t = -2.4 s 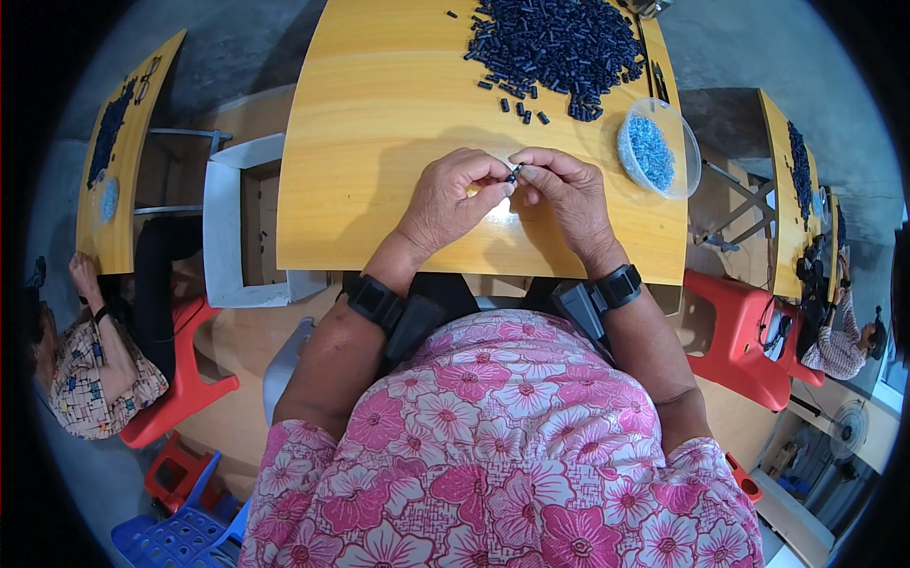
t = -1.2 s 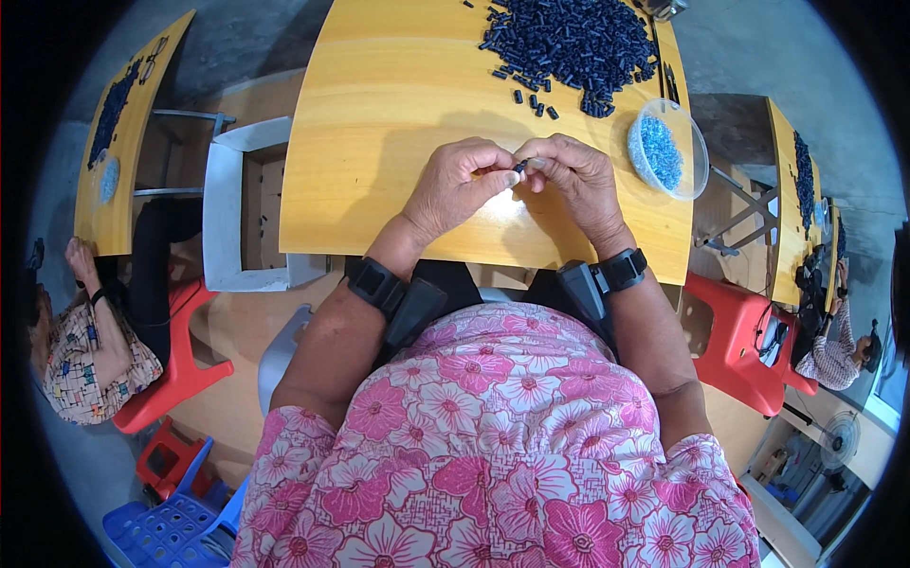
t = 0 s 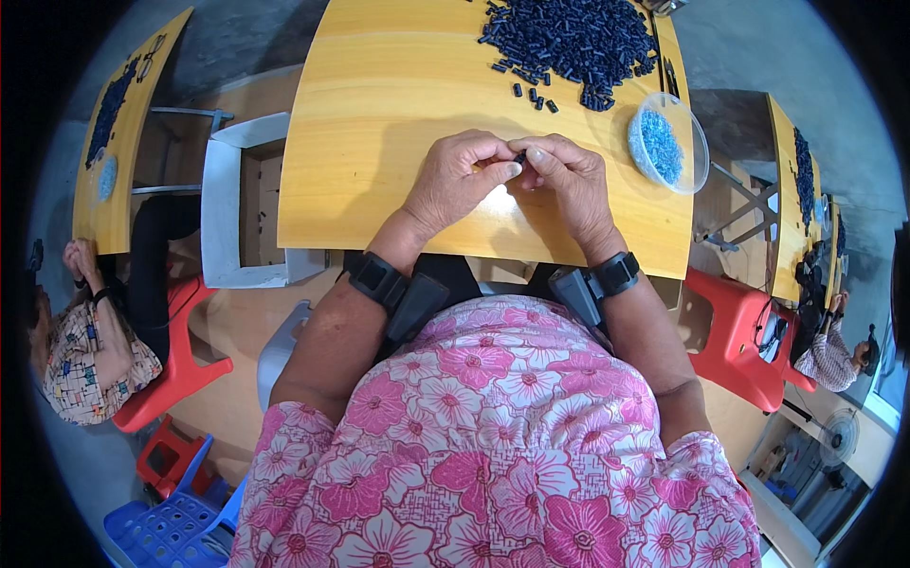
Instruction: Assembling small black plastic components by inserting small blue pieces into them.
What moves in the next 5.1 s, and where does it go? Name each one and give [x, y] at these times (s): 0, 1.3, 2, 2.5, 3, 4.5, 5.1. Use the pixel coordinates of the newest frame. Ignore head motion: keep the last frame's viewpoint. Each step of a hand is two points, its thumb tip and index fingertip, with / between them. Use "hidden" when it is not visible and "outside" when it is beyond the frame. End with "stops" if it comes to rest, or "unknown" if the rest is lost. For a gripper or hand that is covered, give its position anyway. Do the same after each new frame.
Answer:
small black plastic component: [518, 160] [520, 168] [524, 175] stops
small black plastic component: [522, 156] [523, 165] [525, 169] stops
left hand: [512, 169]/[506, 167] [509, 173]/[508, 166] [505, 177]/[519, 165] [536, 209]/[532, 159] [532, 208]/[530, 163] [532, 197]/[528, 160] [531, 194]/[528, 160]
right hand: [528, 154]/[511, 150] [530, 154]/[517, 179] [520, 172]/[509, 178] [521, 190]/[521, 165] stops

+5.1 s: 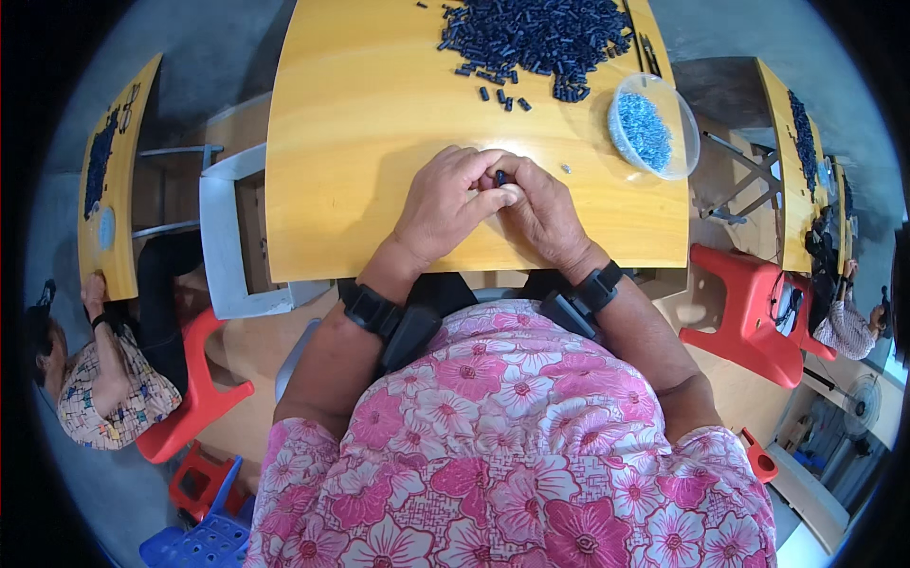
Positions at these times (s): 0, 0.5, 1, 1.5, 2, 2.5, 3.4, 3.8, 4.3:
small black plastic component: [500, 180] [695, 195] hidden hidden hidden hidden hidden hidden hidden
small black plastic component: [500, 175] [697, 190] hidden hidden hidden hidden hidden hidden hidden
small black plastic component: [523, 104] [523, 104] [523, 104] [523, 104] [523, 104] [523, 114] [542, 143] stops
left hand: [511, 195]/[505, 160] [480, 175]/[477, 129] [492, 187]/[496, 145] [487, 190]/[500, 150] [492, 191]/[504, 166] [491, 189]/[502, 166] [492, 181]/[501, 160] [490, 180]/[500, 158] unknown
right hand: [498, 189]/[489, 169] [687, 198]/[693, 180] [697, 234]/[702, 223] [587, 165]/[577, 148] [536, 112]/[533, 106] [534, 119]/[536, 119] [543, 125]/[539, 119] [557, 139]/[546, 128] [548, 148]/[550, 146]

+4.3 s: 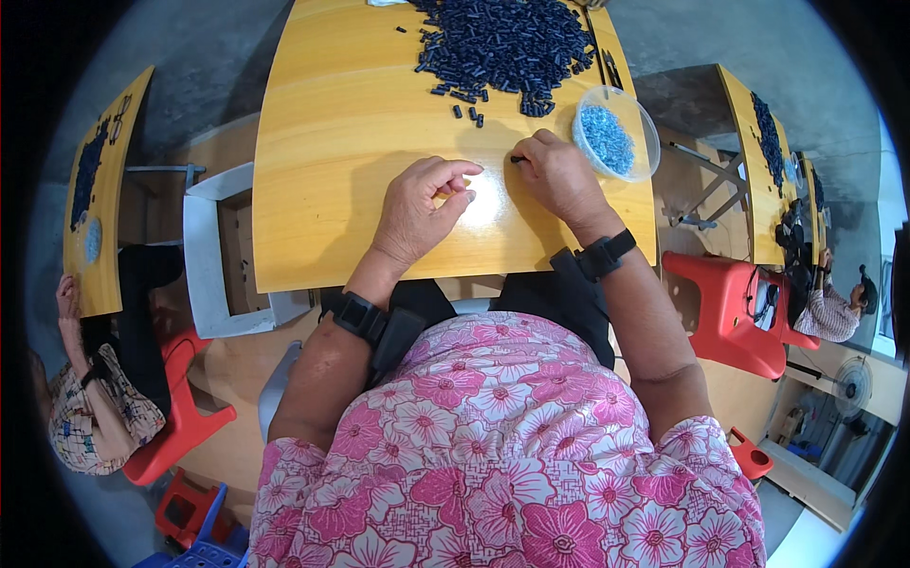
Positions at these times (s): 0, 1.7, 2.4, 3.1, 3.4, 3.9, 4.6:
small black plastic component: [518, 159] [471, 186] [476, 198] stops
right hand: [519, 163]/[521, 161] [475, 192]/[471, 180] [514, 219]/[515, 215] [574, 186]/[573, 182] [544, 189]/[541, 187] [546, 185]/[541, 185] [553, 185]/[546, 190]

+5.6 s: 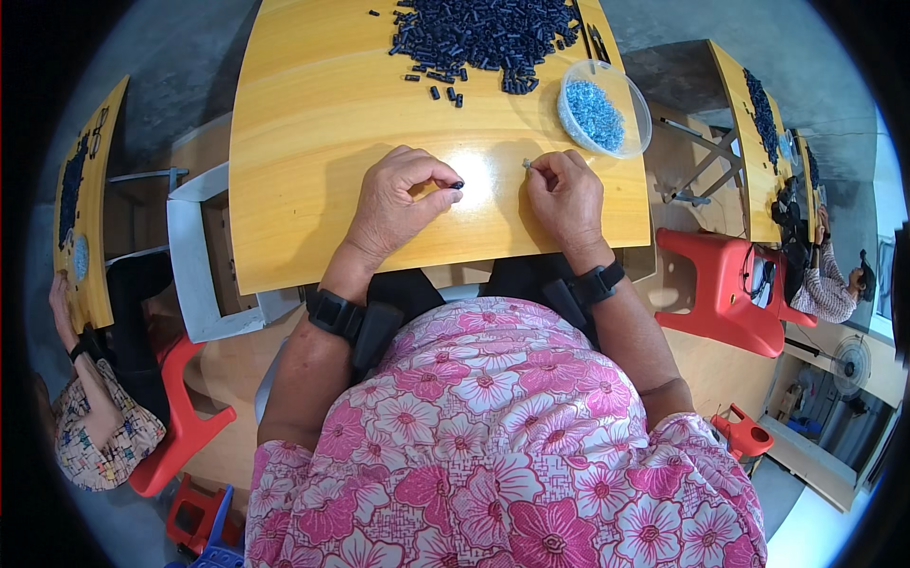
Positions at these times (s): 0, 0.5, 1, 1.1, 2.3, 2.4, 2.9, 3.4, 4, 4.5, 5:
tiny translucent blue insert: [526, 163] [527, 163] [524, 166] [527, 166] [469, 178] [469, 179] [468, 178] [467, 181] [466, 187] [462, 185] [459, 183]
right hand: [539, 171]/[537, 177] [540, 172]/[536, 175] [531, 170]/[532, 173] [533, 169]/[538, 168] [475, 179]/[476, 182] [476, 181]/[478, 182] [477, 180]/[476, 173] [473, 176]/[468, 176] [472, 177]/[469, 180] [459, 181]/[463, 179] [463, 166]/[463, 174]

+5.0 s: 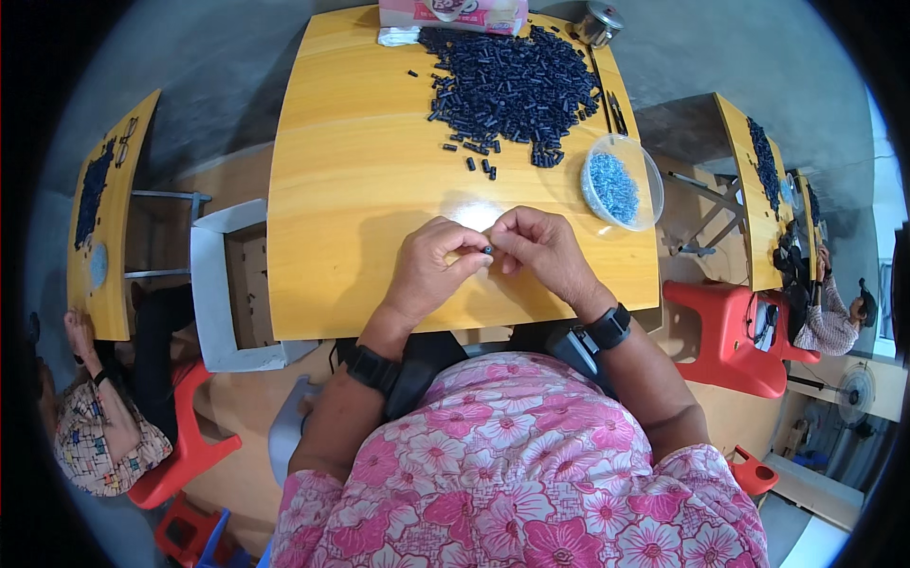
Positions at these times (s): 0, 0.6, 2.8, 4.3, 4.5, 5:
small black plastic component: hidden hidden [537, 159] [517, 178] [514, 202] [492, 230]
right hand: [495, 235]/[494, 241] [556, 182]/[556, 167] [544, 166]/[535, 146] [524, 180]/[524, 176] [515, 211]/[515, 206] [496, 240]/[493, 234]

